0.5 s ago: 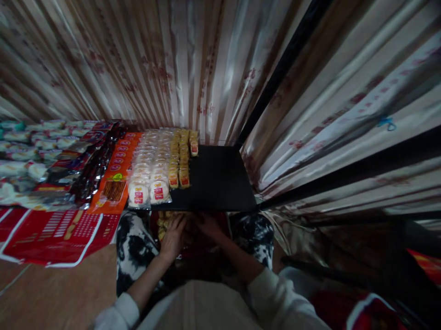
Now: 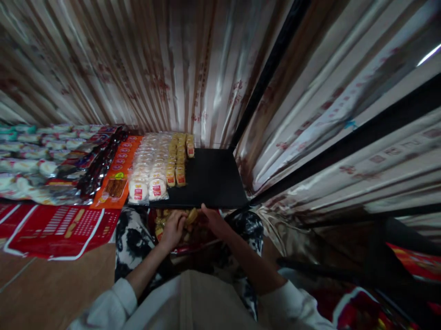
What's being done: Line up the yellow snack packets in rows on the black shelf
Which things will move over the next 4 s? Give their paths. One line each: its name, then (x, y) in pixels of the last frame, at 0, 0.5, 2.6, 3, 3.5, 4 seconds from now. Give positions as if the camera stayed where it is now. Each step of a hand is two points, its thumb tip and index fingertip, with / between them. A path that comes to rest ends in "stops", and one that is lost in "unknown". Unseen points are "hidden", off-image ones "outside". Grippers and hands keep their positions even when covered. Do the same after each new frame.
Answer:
yellow snack packet: (192, 217) (189, 204) (191, 154) stops
left hand: (184, 218)/(189, 217) (191, 211)/(192, 205) (201, 169)/(197, 163) (202, 197)/(202, 194) (180, 226)/(182, 222) unknown
right hand: (201, 206)/(194, 216) (198, 209)/(197, 204) (198, 161)/(198, 156) (202, 190)/(197, 183) (187, 224)/(183, 222) (188, 224)/(185, 217)

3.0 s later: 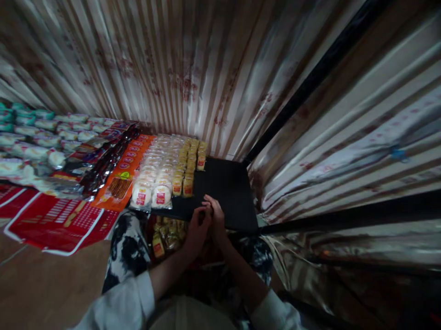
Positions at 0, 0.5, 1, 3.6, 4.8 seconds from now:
left hand: (208, 215)/(208, 211) (178, 239)/(181, 235) unknown
right hand: (208, 206)/(203, 197) (186, 239)/(181, 235) (187, 239)/(185, 230) (204, 171)/(204, 165) (182, 254)/(179, 248)

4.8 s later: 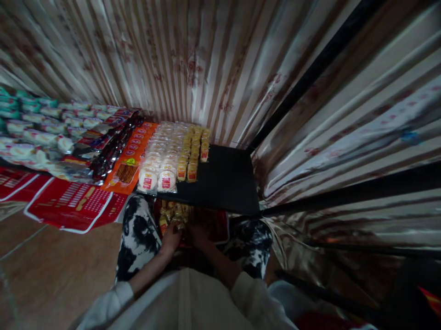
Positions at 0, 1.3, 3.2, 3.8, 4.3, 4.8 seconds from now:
yellow snack packet: hidden (201, 200) (205, 158) stops
left hand: (180, 231)/(181, 224) (202, 198)/(196, 196) unknown
right hand: (187, 234)/(184, 229) (213, 204)/(212, 196) (208, 167)/(209, 160) (186, 213)/(180, 210) (182, 213)/(180, 214) (194, 215)/(194, 215)

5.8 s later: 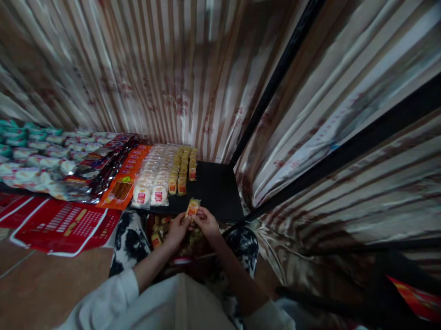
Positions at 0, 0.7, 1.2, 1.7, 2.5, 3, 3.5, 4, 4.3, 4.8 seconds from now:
yellow snack packet: (193, 208) (196, 179) (192, 175) stops
yellow snack packet: hidden hidden hidden hidden hidden hidden (182, 233) (191, 217) (196, 202) (194, 182)
left hand: (193, 216)/(193, 214) (197, 194)/(196, 187) (197, 186)/(194, 182) (196, 188)/(195, 182) (177, 230)/(180, 226) unknown
right hand: (192, 215)/(194, 210) (197, 186)/(197, 180) (195, 182)/(195, 174) (195, 183)/(194, 174) (180, 228)/(175, 228) (173, 246)/(172, 241) (188, 234)/(184, 235) (195, 216)/(193, 213) (195, 208)/(196, 201) (195, 187)/(196, 181)

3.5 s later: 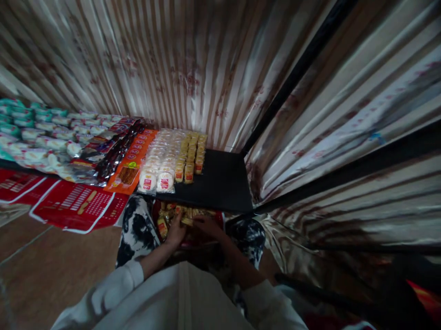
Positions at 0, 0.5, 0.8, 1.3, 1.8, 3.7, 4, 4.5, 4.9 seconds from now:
yellow snack packet: (188, 221) (198, 206) (204, 192) (202, 171) (199, 170) stops
yellow snack packet: hidden hidden hidden hidden hidden (181, 221) (191, 212) (203, 192) (205, 176)
right hand: (194, 222)/(190, 223) (202, 206)/(200, 202) (202, 198)/(203, 190) (204, 176)/(204, 170) (201, 175)/(202, 166) unknown

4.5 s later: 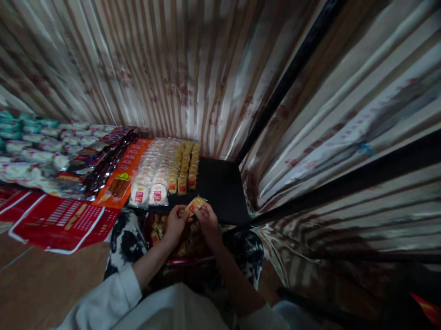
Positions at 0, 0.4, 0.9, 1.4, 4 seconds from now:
yellow snack packet: (196, 205) (198, 188) (193, 185) stops
left hand: (191, 210)/(187, 208) (189, 205)/(190, 198) (190, 202)/(193, 191) (189, 202)/(193, 193) (202, 215)/(200, 211)
right hand: (195, 208)/(197, 203) (199, 191)/(202, 181) (194, 191)/(197, 181) (194, 190)/(197, 182) (206, 212)/(207, 202)

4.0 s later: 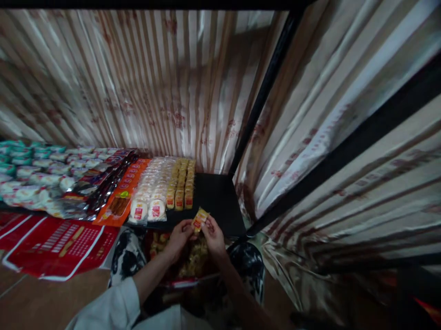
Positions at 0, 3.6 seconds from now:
yellow snack packet: (200, 220) (200, 170)

